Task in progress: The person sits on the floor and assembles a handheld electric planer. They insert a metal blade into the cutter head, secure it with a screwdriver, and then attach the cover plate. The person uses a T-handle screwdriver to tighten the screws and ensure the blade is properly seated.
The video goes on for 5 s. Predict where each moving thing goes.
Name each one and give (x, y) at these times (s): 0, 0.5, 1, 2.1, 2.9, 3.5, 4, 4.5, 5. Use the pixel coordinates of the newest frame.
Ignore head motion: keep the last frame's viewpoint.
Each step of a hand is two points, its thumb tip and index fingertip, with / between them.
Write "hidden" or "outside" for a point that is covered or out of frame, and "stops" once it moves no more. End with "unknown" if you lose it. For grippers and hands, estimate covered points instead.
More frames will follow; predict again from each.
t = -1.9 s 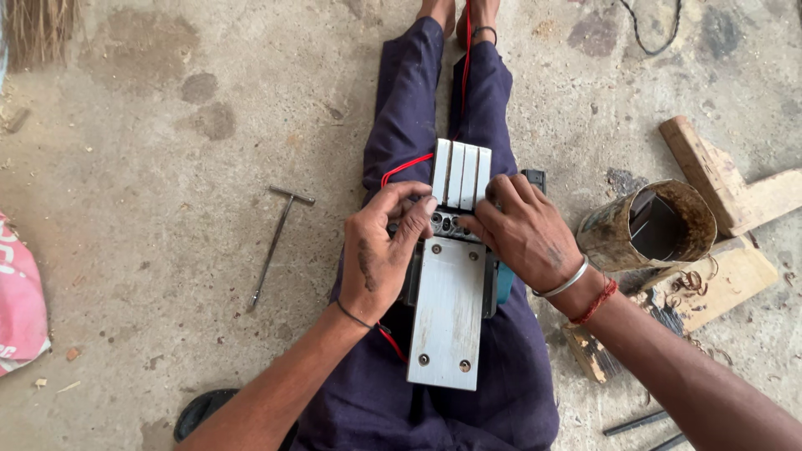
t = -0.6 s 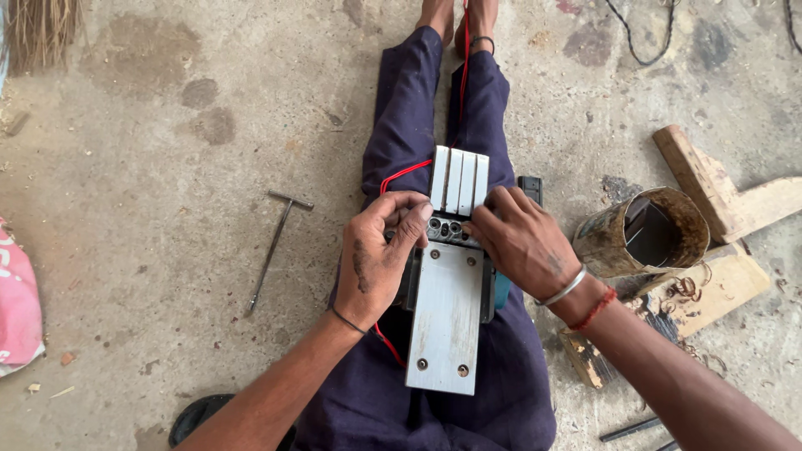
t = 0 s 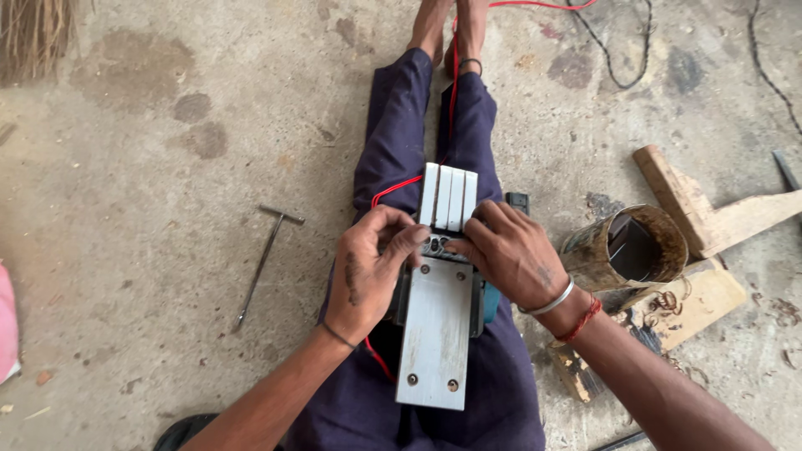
dark blade clamp bolt: hidden hidden hidden hidden (469, 223) (438, 231) hidden hidden hidden
left hand: (427, 231)/(419, 236) (416, 227)/(412, 234) (419, 231)/(417, 238) (420, 242)/(422, 238) (435, 222)/(438, 226) (422, 227)/(428, 224) (409, 226)/(419, 231) stops
right hand: (452, 247)/(476, 239) (456, 250)/(466, 238) (451, 250)/(466, 237) (449, 249)/(465, 239) (478, 232)/(471, 213) (469, 248)/(442, 230) (428, 249)/(451, 239) (430, 253)/(449, 239) (435, 252)/(443, 236)

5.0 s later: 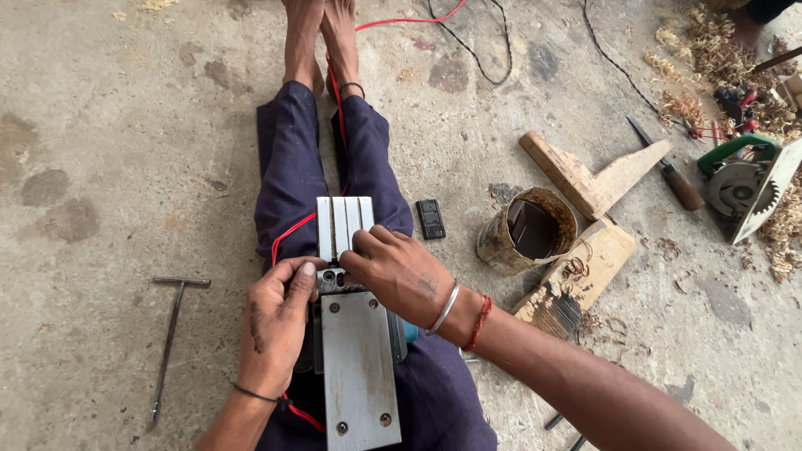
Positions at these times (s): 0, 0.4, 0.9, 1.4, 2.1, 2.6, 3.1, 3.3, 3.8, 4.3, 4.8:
left hand: (311, 263)/(326, 264) (311, 265)/(325, 266) (307, 269)/(322, 269) (308, 265)/(322, 266) (306, 267)/(321, 268) (309, 265)/(323, 266) (315, 261)/(329, 264) (317, 259)/(330, 266) (311, 256)/(329, 268) (254, 258)/(296, 239) (285, 258)/(300, 230)
right hand: (347, 284)/(352, 266) (343, 283)/(353, 264) (331, 280)/(349, 261) (344, 285)/(351, 263) (341, 280)/(356, 266) (342, 279)/(345, 261) (380, 271)/(346, 260) (357, 279)/(352, 259) (351, 273)/(362, 259) (331, 277)/(318, 256) (325, 291)/(316, 272)

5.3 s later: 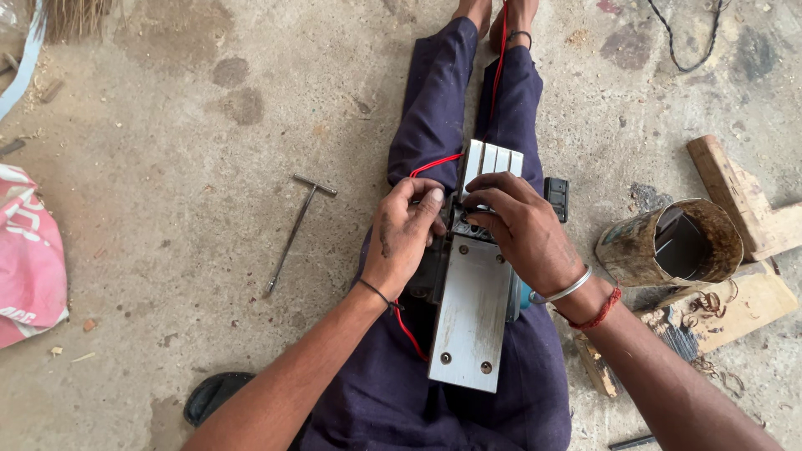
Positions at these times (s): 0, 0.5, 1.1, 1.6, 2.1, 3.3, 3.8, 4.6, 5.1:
electric planer: (477, 263) (478, 263) (478, 263) (478, 264) (478, 264) (476, 266) (472, 266) (459, 266) (464, 266)
left hand: (439, 192)/(444, 193) (446, 192)/(448, 201) (444, 194)/(447, 202) (442, 192)/(447, 200) (444, 192)/(446, 202) (443, 196)/(445, 205) (435, 200)/(438, 203) (422, 203)/(425, 205) (428, 202)/(431, 204)
right hand: (470, 218)/(470, 198) (472, 223)/(466, 203) (459, 215)/(475, 198) (455, 224)/(471, 201) (455, 230)/(475, 210) (456, 224)/(472, 207) (458, 226)/(455, 202) (442, 226)/(451, 202) (447, 225)/(450, 204)

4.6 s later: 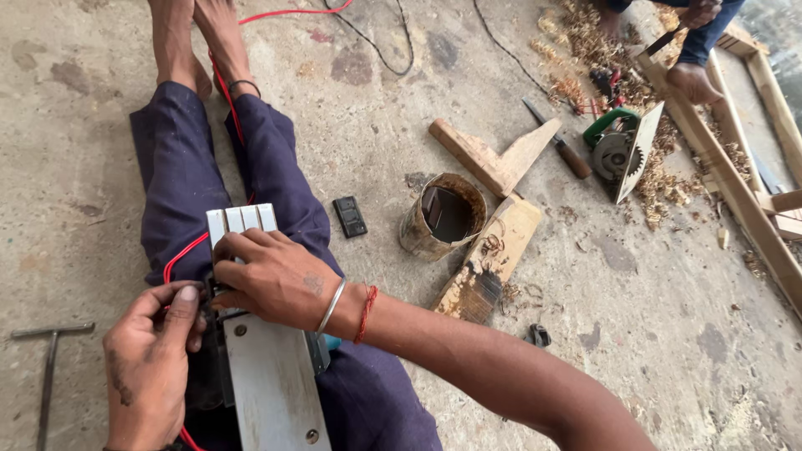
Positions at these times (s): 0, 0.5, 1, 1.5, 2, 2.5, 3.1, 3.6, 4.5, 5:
left hand: (192, 294)/(201, 293) (195, 292)/(204, 290) (199, 289)/(207, 288) (201, 284)/(214, 287) (209, 284)/(218, 285) (203, 282)/(216, 284) (203, 282)/(216, 285) (205, 280)/(218, 283) stops
right hand: (222, 309)/(223, 279) (224, 307)/(217, 284) (229, 302)/(230, 278) (232, 305)/(227, 283) (230, 300)/(236, 279) (236, 302)/(229, 283) (229, 303)/(231, 274) (236, 303)/(233, 279) (381, 274)/(384, 278) (392, 304)/(400, 302)

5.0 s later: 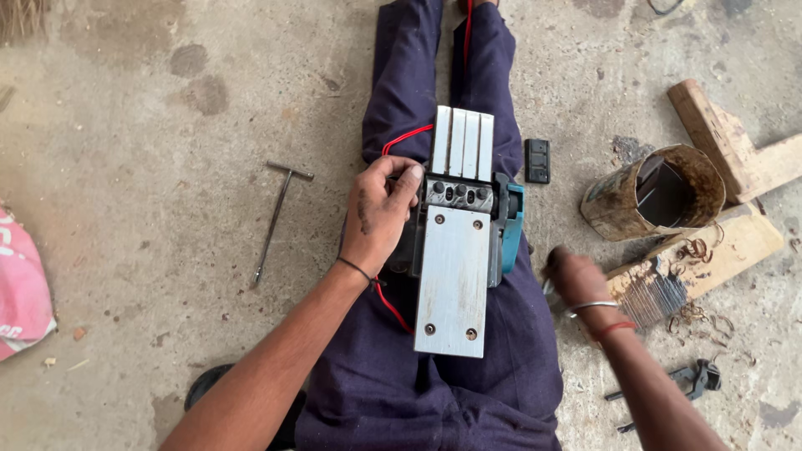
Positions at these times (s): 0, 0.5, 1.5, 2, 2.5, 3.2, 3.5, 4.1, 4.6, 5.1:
small T-handle socket wrench: (548, 283) (576, 174) (493, 175) (496, 182) (483, 170) (499, 178) stops
left hand: (420, 166)/(422, 176) (417, 154)/(420, 159) (480, 188)/(477, 167) (489, 192)/(487, 177) (492, 191)/(484, 179) (493, 193)/(487, 178) (491, 195)/(487, 178) (489, 191)/(485, 178) (492, 195)/(487, 179) (495, 195)/(488, 183)
right hand: (542, 264)/(550, 266) (591, 154)/(576, 148) (495, 176)/(486, 159) (501, 165)/(486, 145) (501, 172)/(516, 197) (518, 157)/(505, 156) (502, 183)/(524, 185) (497, 183)/(528, 196) (503, 176)/(504, 163) (506, 168)/(496, 149)

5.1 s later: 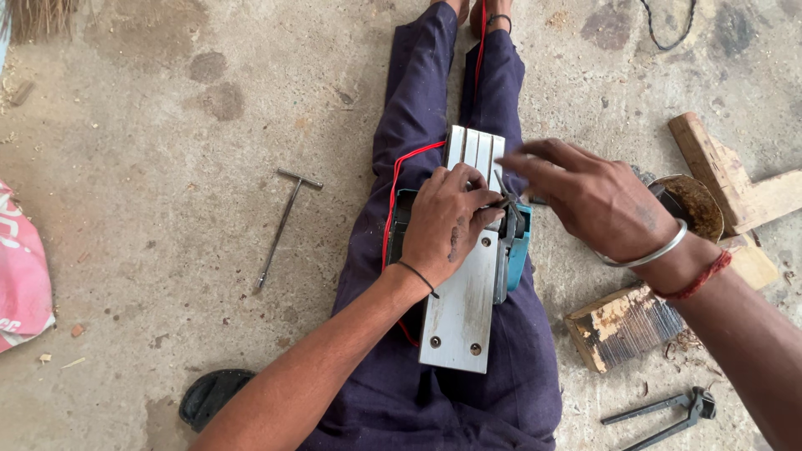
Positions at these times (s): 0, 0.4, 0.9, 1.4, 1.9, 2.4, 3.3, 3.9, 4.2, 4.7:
right hand: (517, 189)/(508, 171) (513, 211)/(529, 229) (503, 210)/(530, 215) (507, 209)/(525, 199) (515, 206)/(516, 195) (519, 203)/(504, 187) (505, 204)/(523, 218) (508, 209)/(530, 206) (504, 198)/(519, 229) (516, 205)/(508, 181)

